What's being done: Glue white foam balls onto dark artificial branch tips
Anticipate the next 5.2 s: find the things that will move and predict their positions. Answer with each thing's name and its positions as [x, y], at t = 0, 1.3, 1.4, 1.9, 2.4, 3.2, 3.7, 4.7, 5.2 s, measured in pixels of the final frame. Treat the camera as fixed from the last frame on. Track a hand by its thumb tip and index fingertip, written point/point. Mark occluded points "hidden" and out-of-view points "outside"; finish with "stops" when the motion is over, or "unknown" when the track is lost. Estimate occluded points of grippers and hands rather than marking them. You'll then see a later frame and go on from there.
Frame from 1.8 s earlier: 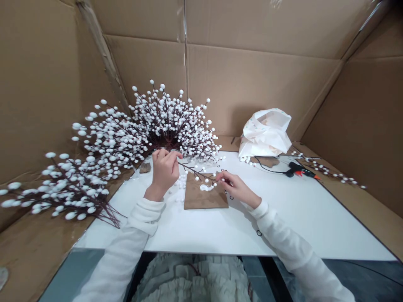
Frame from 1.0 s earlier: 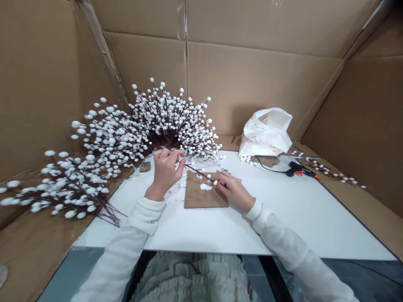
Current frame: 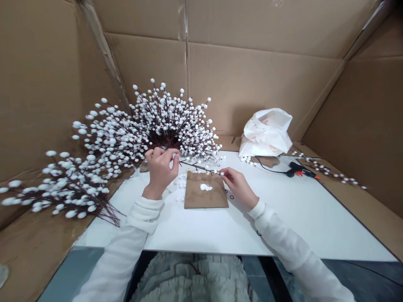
dark branch with white foam balls: [198, 168] [198, 168] [198, 168] [194, 165] [193, 169] [197, 175] [182, 169] [159, 167] [180, 151]
left hand: [177, 156]/[180, 156] [176, 156]/[179, 155] [177, 156]/[179, 155] [170, 151]/[171, 152] [172, 154]/[174, 155] [179, 159]/[181, 159] [163, 153]/[164, 144] [118, 150]/[123, 144] [118, 141]/[121, 137]
right hand: [223, 176]/[219, 173] [223, 177]/[221, 179] [223, 175]/[224, 179] [223, 173]/[226, 178] [235, 163]/[238, 175] unknown

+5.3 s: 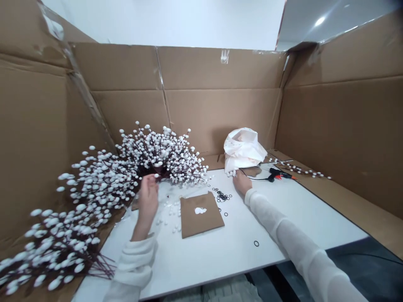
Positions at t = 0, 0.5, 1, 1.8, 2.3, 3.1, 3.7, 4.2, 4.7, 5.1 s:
dark branch with white foam balls: [178, 176] [195, 157] [206, 171] [212, 179] [212, 179] [212, 180] [212, 177] [215, 176] [210, 174] [213, 178]
white foam ball: hidden [231, 173] [215, 184] [215, 185] [215, 186] [214, 188] hidden hidden hidden hidden
right hand: [236, 177]/[236, 174] [225, 174]/[226, 176] [217, 182]/[216, 185] [217, 185]/[215, 186] [217, 186]/[216, 189] [216, 187]/[214, 189] [220, 180]/[215, 180] [241, 181]/[237, 178] [238, 177]/[236, 176] [237, 177]/[235, 177]

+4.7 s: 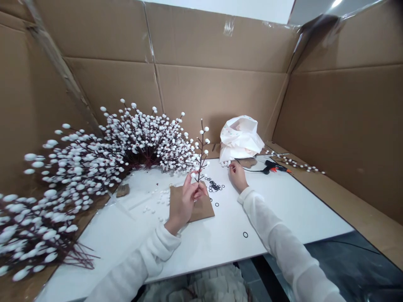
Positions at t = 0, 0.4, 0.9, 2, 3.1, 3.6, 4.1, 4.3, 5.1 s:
dark branch with white foam balls: [201, 164] [204, 168] [209, 180] [201, 186] stops
white foam ball: hidden hidden [222, 164] [212, 171] [207, 177] [206, 178] stops
left hand: [198, 183]/[199, 173] [205, 180]/[205, 182] [212, 185]/[208, 179] [205, 181]/[208, 190] [203, 181]/[203, 187] [204, 181]/[204, 184] [204, 181]/[207, 185] [204, 181]/[207, 186] [204, 181]/[206, 189]
right hand: [232, 168]/[229, 167] [230, 169]/[228, 168] [222, 164]/[222, 166] [215, 170]/[213, 173] [209, 176]/[208, 177] [209, 178]/[210, 181] stops

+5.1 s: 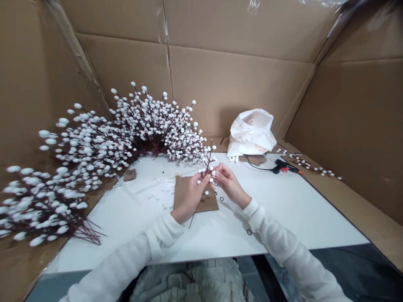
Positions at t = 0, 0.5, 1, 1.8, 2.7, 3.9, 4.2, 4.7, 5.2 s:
dark branch with white foam balls: [205, 178] [204, 176] [210, 182] [201, 192] [201, 200] [202, 201] [201, 201] [201, 201] [212, 200]
white foam ball: hidden hidden hidden hidden [223, 162] [211, 170] stops
left hand: [211, 173]/[212, 182] [208, 169]/[207, 177] [213, 182]/[205, 172] [208, 181]/[207, 178] [208, 174]/[209, 176] [210, 172]/[209, 174] [209, 172]/[210, 173] [210, 171]/[210, 174] [211, 175]/[210, 177]
right hand: [216, 173]/[217, 176] [235, 165]/[233, 159] [238, 165]/[238, 161] [222, 163]/[219, 168] [225, 160]/[223, 163] [214, 170]/[211, 171] stops

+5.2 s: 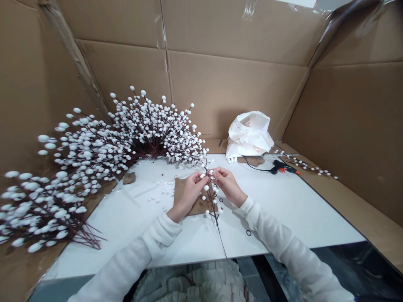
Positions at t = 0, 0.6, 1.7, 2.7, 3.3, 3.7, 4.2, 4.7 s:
dark branch with white foam balls: [212, 201] [208, 203] [208, 208] [207, 215] [203, 217] stops
white foam ball: hidden hidden [214, 159] [216, 167] [215, 171] [215, 172] [214, 173] [213, 175]
right hand: [213, 172]/[212, 175] [212, 173]/[210, 174] [214, 162]/[212, 158] [218, 169]/[216, 167] [218, 172]/[215, 171] [217, 173]/[214, 173] [215, 173]/[212, 176] [215, 175]/[211, 176]

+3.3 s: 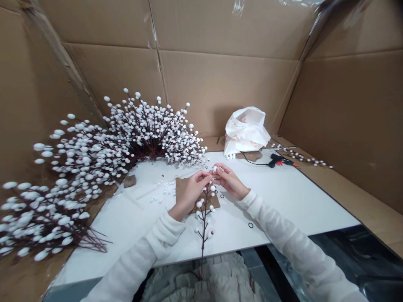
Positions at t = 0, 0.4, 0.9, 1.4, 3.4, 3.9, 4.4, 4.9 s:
dark branch with white foam balls: [205, 214] [204, 214] [203, 216] [204, 217] hidden hidden hidden [116, 210]
dark branch with white foam balls: [288, 152] [288, 152] [288, 152] [288, 152] [288, 152] [293, 145] [299, 138] [222, 143]

